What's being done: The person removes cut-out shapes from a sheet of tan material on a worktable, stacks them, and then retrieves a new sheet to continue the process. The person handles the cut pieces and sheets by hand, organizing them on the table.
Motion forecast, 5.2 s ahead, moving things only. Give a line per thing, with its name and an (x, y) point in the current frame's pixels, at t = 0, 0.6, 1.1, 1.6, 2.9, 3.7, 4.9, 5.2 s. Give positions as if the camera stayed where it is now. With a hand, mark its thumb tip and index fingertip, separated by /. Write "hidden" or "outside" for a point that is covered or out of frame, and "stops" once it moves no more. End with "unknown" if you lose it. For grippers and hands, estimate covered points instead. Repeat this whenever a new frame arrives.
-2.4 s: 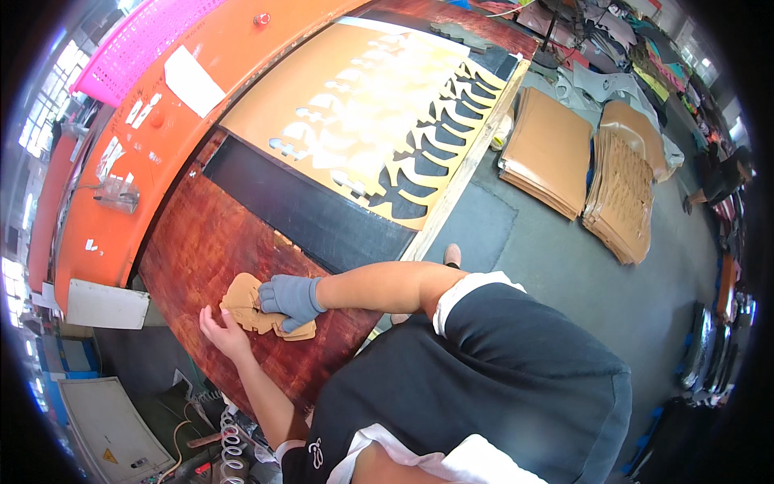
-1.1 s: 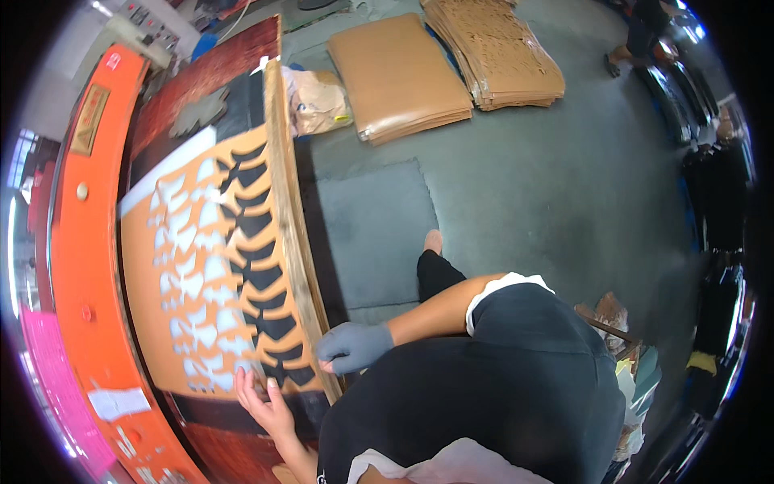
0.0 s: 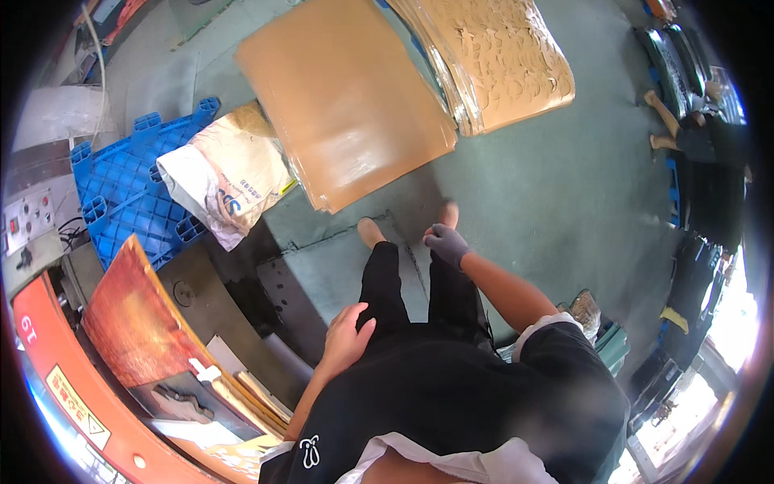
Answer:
uncut tan sheet: (345, 97) (345, 97) (354, 107) (352, 110) (324, 84) (323, 82) (360, 94) (353, 121)
left hand: (372, 321)/(364, 306) (432, 304)/(405, 282) (440, 306)/(412, 286) (437, 305)/(410, 286) (431, 301)/(403, 287) (436, 300)/(407, 289) (377, 201)/(392, 188) (342, 230)/(347, 222)
right hand: (425, 239)/(427, 239) (441, 160)/(449, 159) (438, 149)/(447, 153) (438, 145)/(438, 153) (368, 114)/(366, 123) (379, 127)/(367, 123) (434, 193)/(434, 205) (438, 227)/(440, 234)

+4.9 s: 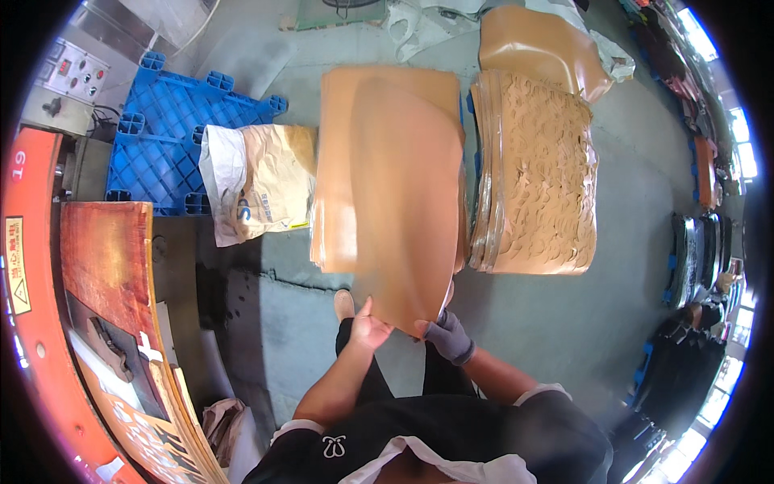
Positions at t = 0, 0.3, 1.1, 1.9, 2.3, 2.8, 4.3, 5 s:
uncut tan sheet: (406, 200) (387, 219) (337, 398) hidden hidden (63, 385) (159, 307) (194, 311)
left hand: (368, 296)/(386, 291) (325, 302)/(333, 296) (306, 431)/(302, 399) unknown
right hand: (417, 325)/(413, 334) (406, 348)/(405, 353) (378, 317)/(358, 278) unknown

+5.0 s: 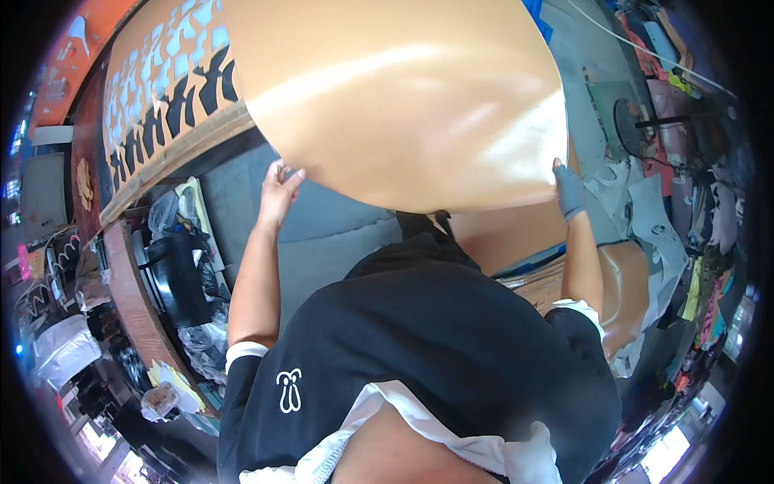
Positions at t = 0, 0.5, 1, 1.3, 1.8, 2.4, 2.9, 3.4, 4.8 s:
uncut tan sheet: (405, 85) (429, 146) (423, 141) (420, 143) (417, 138) (393, 106) (378, 112) (384, 121) (440, 220)
left hand: (301, 168)/(293, 160) (333, 266)/(342, 256) (334, 296)/(338, 279) (333, 306)/(335, 283) (329, 308)/(330, 286) (319, 301)/(321, 289) (319, 314)/(321, 305) (330, 315)/(332, 312) (437, 200)/(439, 206)
right hand: (555, 161)/(549, 167) (604, 177)/(584, 163) (586, 181)/(575, 172) (577, 188)/(567, 180) (572, 198)/(560, 192) (518, 232)/(510, 232) (483, 265)/(479, 266) (484, 286)/(478, 286) (565, 306)/(556, 298)

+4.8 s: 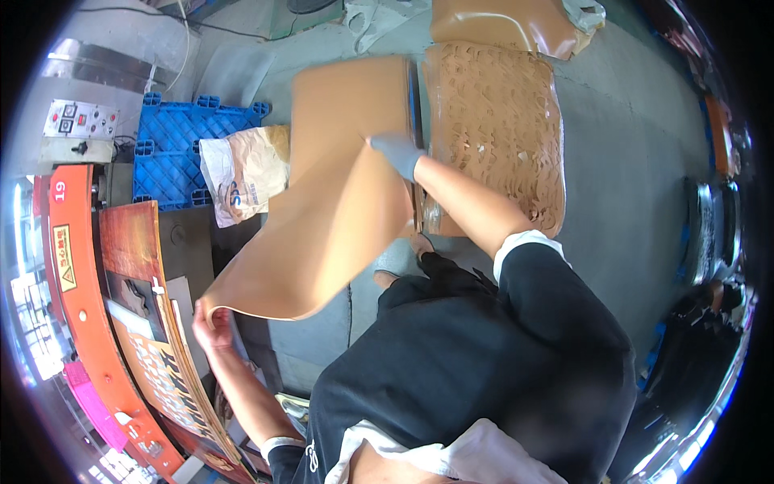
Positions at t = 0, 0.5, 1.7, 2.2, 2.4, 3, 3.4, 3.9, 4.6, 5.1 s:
uncut tan sheet: (327, 236) (363, 275) (351, 146) stops
fully perforated tan sheet: (496, 131) (496, 131) (496, 131) (496, 131) (496, 131) (496, 131) (511, 160) (492, 166) (494, 187) (492, 190)
left hand: (199, 300)/(208, 295) (142, 373)/(148, 361) (254, 270)/(251, 268) (316, 244)/(316, 242) (353, 287)/(354, 288) (429, 233)/(425, 233) (439, 233)/(424, 227) (433, 237)/(419, 236) (441, 235)/(443, 236) (444, 236)/(447, 233)
right hand: (368, 143)/(369, 149) (462, 131)/(443, 147) (438, 241)/(446, 243) (498, 264)/(501, 265) (538, 282)/(539, 282) (549, 263)/(549, 266) (547, 237)/(556, 241) (550, 236)/(559, 242) (572, 232)/(569, 233) (591, 218)/(587, 220)

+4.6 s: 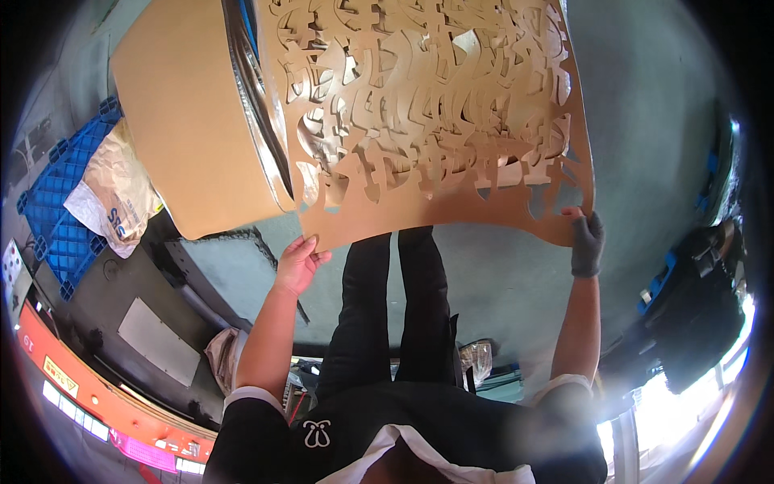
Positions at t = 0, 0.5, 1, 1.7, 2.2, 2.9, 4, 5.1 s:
fully perforated tan sheet: (423, 97) (432, 89) (403, 40) stops
left hand: (312, 239)/(320, 232) (311, 249)/(319, 237) (324, 208)/(310, 190) (403, 64)/(378, 31) (404, 77)/(382, 46) (403, 77)/(381, 47) (402, 75)/(378, 44) (383, 88)/(377, 54)
right hand: (576, 212)/(570, 212) (623, 209)/(612, 203) (555, 194)/(567, 186) (490, 30)/(518, 12) (490, 37)/(517, 14) (489, 36)/(516, 13) (487, 38)/(513, 16) (429, 282)/(438, 276)

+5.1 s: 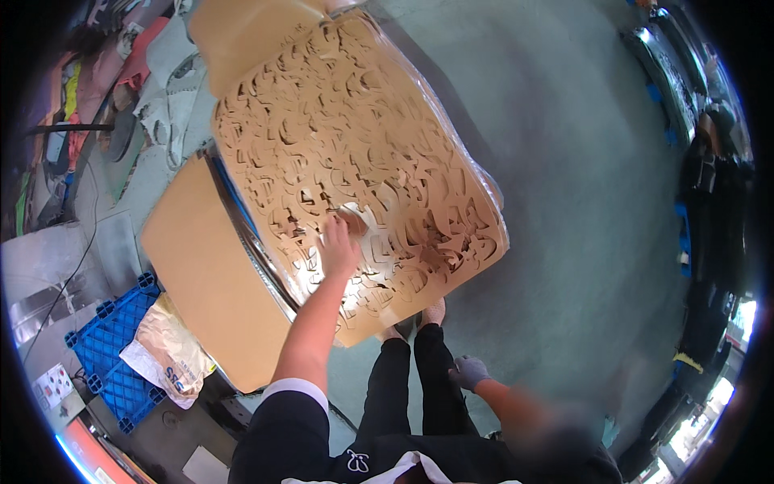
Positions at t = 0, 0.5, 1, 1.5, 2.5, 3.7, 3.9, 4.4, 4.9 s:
left hand: (353, 244)/(340, 221) (536, 454)/(558, 403) unknown
right hand: (451, 372)/(458, 365) (460, 361)/(467, 357) (482, 334)/(486, 318) (556, 399)/(565, 383) (440, 476)/(445, 462) outside outside outside outside

